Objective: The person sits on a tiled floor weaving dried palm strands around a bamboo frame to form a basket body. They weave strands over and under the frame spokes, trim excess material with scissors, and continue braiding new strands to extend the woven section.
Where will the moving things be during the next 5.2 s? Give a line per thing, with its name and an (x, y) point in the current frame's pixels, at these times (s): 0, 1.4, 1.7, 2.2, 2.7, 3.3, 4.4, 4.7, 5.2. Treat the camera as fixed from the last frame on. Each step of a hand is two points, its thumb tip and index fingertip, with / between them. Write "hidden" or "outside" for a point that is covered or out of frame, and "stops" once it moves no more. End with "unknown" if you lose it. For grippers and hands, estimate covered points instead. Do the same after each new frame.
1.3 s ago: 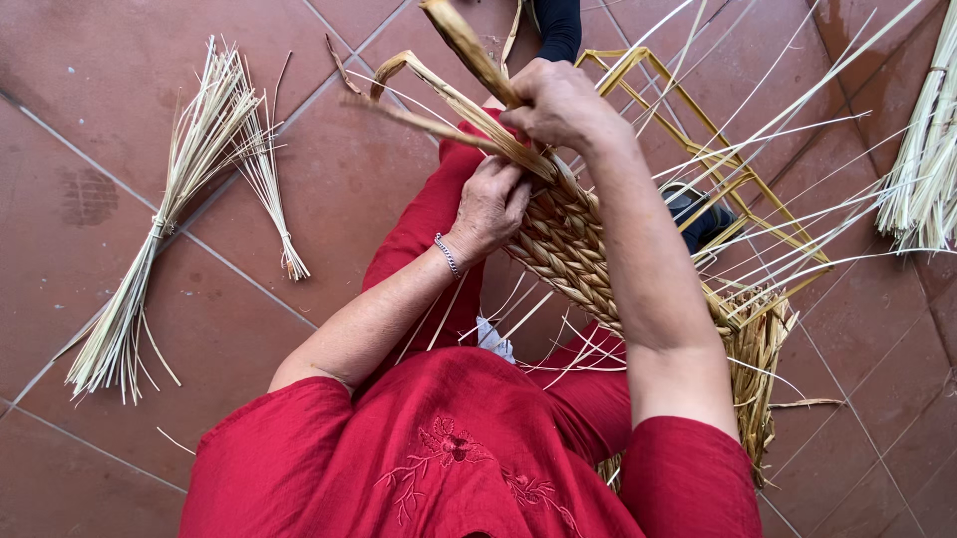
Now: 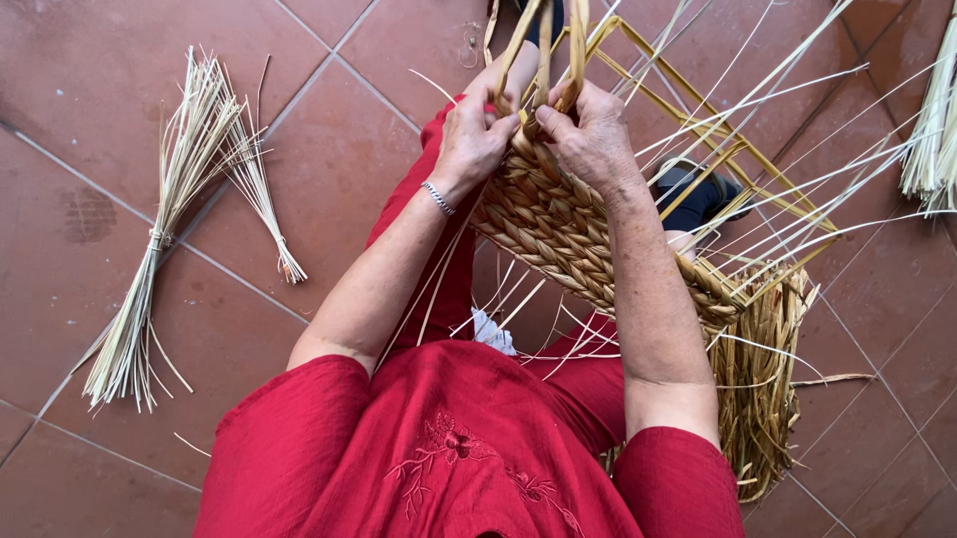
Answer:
left hand: (515, 117)/(505, 97) (524, 133)/(519, 123) (532, 135)/(529, 127) (510, 112)/(499, 109) (510, 123)/(501, 111) (542, 129)/(544, 116) (545, 146)/(553, 126) (538, 140)/(542, 125) (533, 131)/(529, 124)
right hand: (542, 111)/(545, 108) (577, 114)/(577, 115) (562, 115)/(576, 122) (583, 123)/(605, 125) (544, 121)/(581, 119) (666, 363)/(703, 389) (543, 151)/(539, 126) (552, 146)/(562, 109) (542, 162)/(567, 163)

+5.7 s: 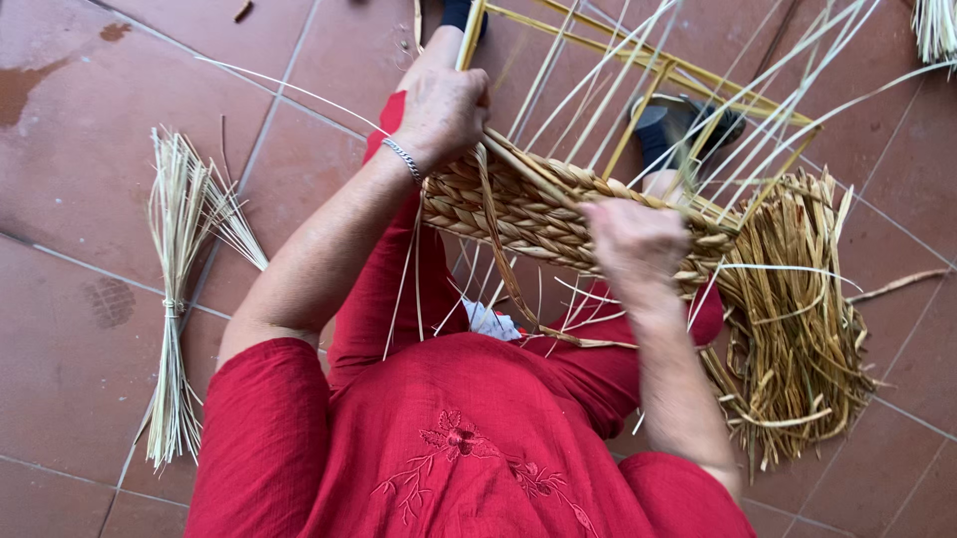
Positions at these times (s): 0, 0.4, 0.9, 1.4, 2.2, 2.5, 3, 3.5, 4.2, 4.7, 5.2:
left hand: (483, 110)/(483, 106) (481, 119)/(481, 68) (489, 136)/(507, 121) (520, 147)/(504, 134) (499, 128)/(498, 119) (500, 129)/(500, 122) (515, 108)/(529, 84) (504, 167)/(539, 148) (504, 166)/(523, 151) (519, 127)/(519, 118) (504, 118)/(531, 92)
right hand: (589, 209)/(600, 220) (678, 249)/(689, 245) (561, 189)/(568, 178) (601, 160)/(617, 159) (523, 156)/(549, 161) (615, 208)/(637, 216) (535, 232)/(560, 192) (585, 145)/(588, 134) (534, 143)/(565, 142) (594, 207)/(606, 213) (609, 238)/(628, 219)

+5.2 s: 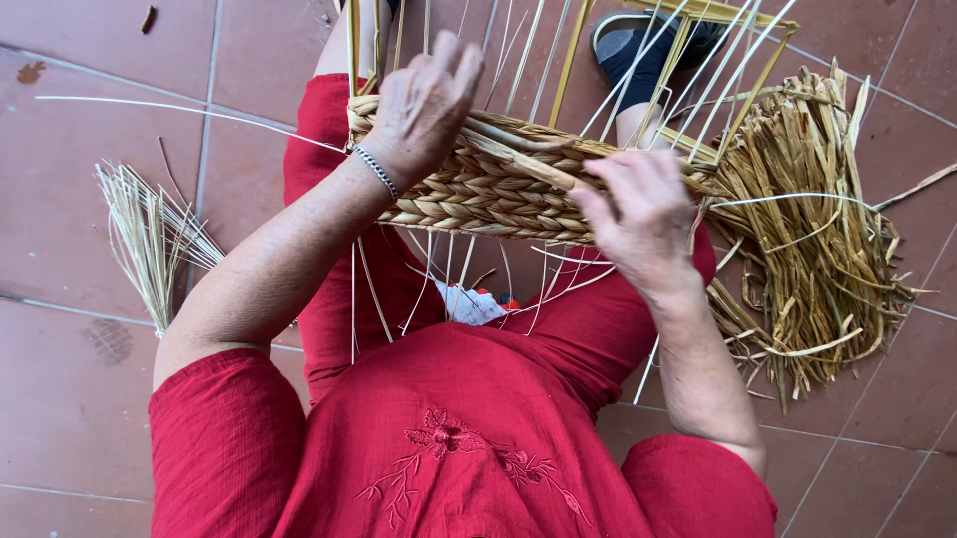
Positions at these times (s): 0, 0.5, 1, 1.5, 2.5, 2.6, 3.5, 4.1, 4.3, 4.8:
left hand: (447, 80)/(468, 45) (466, 133)/(497, 97) (496, 94)/(500, 87) (421, 55)/(448, 89) (461, 137)/(456, 127) (474, 110)/(462, 94) (489, 96)/(501, 97) (520, 144)/(503, 120) (493, 134)/(496, 112) (500, 96)/(485, 80)
right hand: (576, 194)/(593, 170) (577, 93)/(573, 86) (588, 102)/(607, 99) (554, 114)/(583, 115) (484, 115)/(518, 109) (496, 126)/(524, 124) (517, 176)/(537, 161) (545, 125)/(556, 118) (524, 122)/(550, 114) (539, 150)/(563, 152)

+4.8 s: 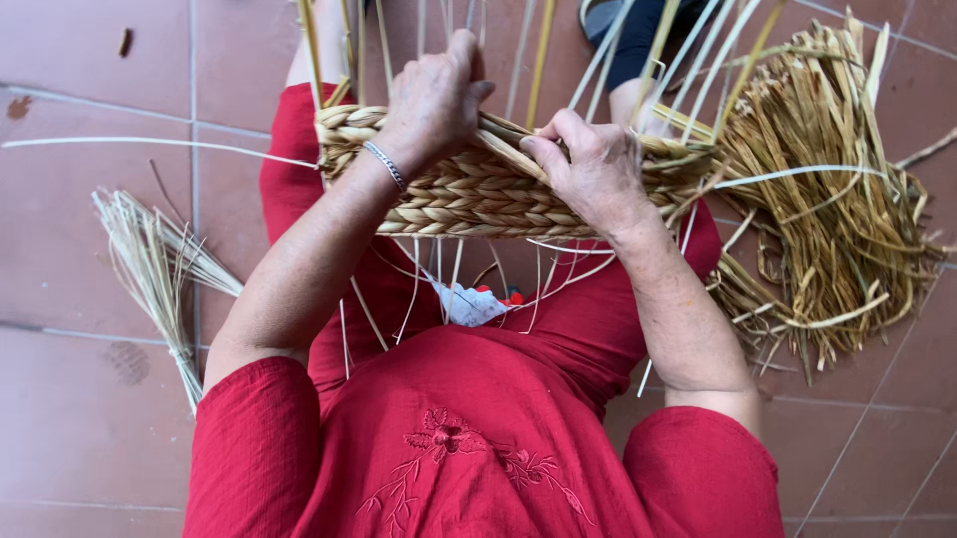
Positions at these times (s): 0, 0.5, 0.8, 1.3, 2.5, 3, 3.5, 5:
partly woven basket on a yellow frame: (523, 123) (442, 140) (438, 104) (460, 117) (559, 94) (558, 92) (553, 94) (540, 97)
dark metal scissors: hidden (627, 326) (627, 326) (612, 352) (408, 226) (409, 215) (398, 218) (412, 184)
left hand: (486, 86)/(468, 70) (359, 59)/(357, 46) (296, 31)/(300, 23) (200, 133)/(197, 119) (372, 143)/(361, 140) (378, 157)/(364, 150) (373, 158)/(361, 152) (361, 155)/(355, 151)

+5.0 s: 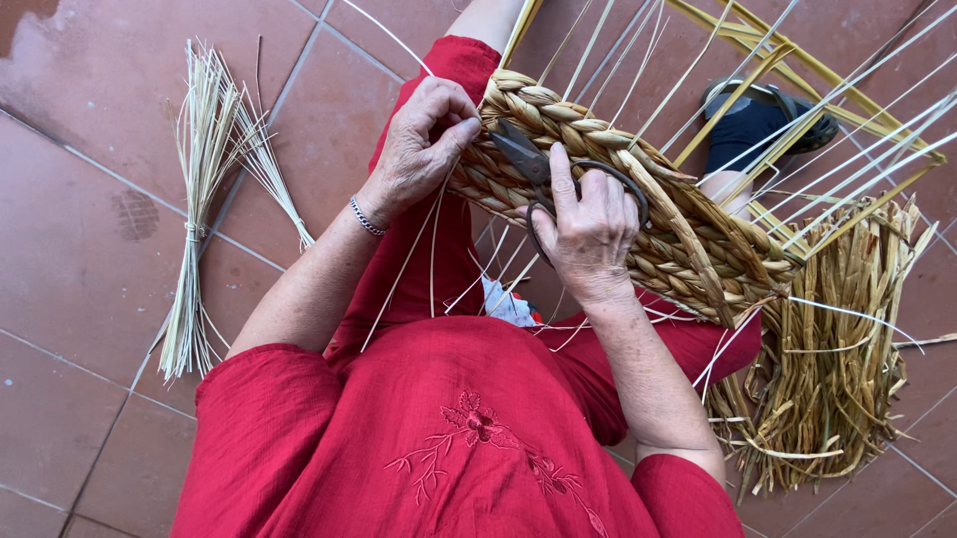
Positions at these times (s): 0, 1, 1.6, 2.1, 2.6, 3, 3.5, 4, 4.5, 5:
partly woven basket on a yellow frame: (670, 152) (666, 154) (666, 155) (657, 166) (657, 166) (617, 165) (651, 193) (617, 170) (656, 172) (633, 134)
dark metal scissors: (553, 176) (546, 173) (543, 169) (537, 188) (537, 304) (590, 333) (750, 446) (574, 424) (685, 404) (632, 335)
left hand: (473, 125)/(470, 119) (469, 115)/(466, 105) (486, 132)/(478, 120) (430, 63)/(419, 62) (423, 119)/(425, 79) (415, 75)/(403, 82) (454, 97)/(472, 65) (530, 50)/(539, 25) (650, 271)/(688, 244) (659, 222)/(685, 211)
right hand: (525, 209)/(559, 143) (519, 204)/(547, 137) (514, 195)/(544, 130) (511, 220)/(549, 158) (526, 334)/(555, 289) (576, 344)/(614, 311) (751, 447)/(742, 424) (597, 410)/(592, 411) (706, 431)/(715, 391) (664, 362)/(663, 318)

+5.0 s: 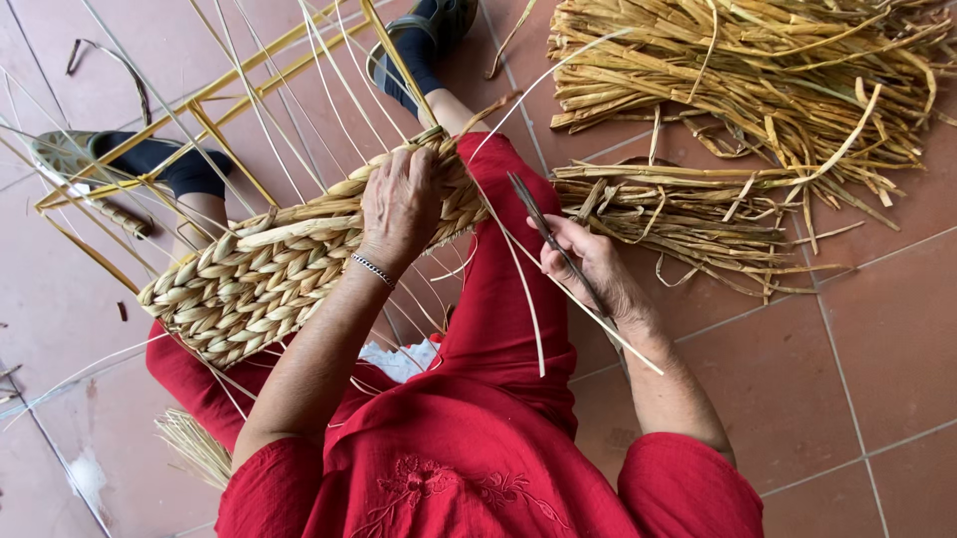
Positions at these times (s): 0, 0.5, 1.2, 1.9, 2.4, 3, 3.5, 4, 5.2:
partly woven basket on a yellow frame: (284, 202) (280, 196) (285, 201) (304, 195) (304, 195) (304, 195) (302, 201) (313, 199) (303, 203)
dark metal scissors: (558, 247) (553, 214) (678, 260) hidden hidden (560, 370) stops
long pale dried palm strand: hidden hidden hidden hidden hidden (587, 54) (286, 281) (352, 372) (372, 180)
left hand: (436, 180)/(430, 157) (438, 191)/(432, 184) (438, 158)/(442, 143) (385, 242)/(392, 236) (329, 293)/(332, 286) (285, 258)/(267, 240) (308, 225)/(295, 224) (320, 246)/(309, 236) (320, 215)/(320, 190)
right hand: (545, 258)/(535, 219) (550, 227)/(527, 178) (674, 244)/(662, 247) (615, 209)/(613, 204) (582, 166)/(580, 161) (608, 67)/(620, 74) (334, 184)/(346, 177) (328, 206)/(340, 197) (395, 164)/(398, 146)

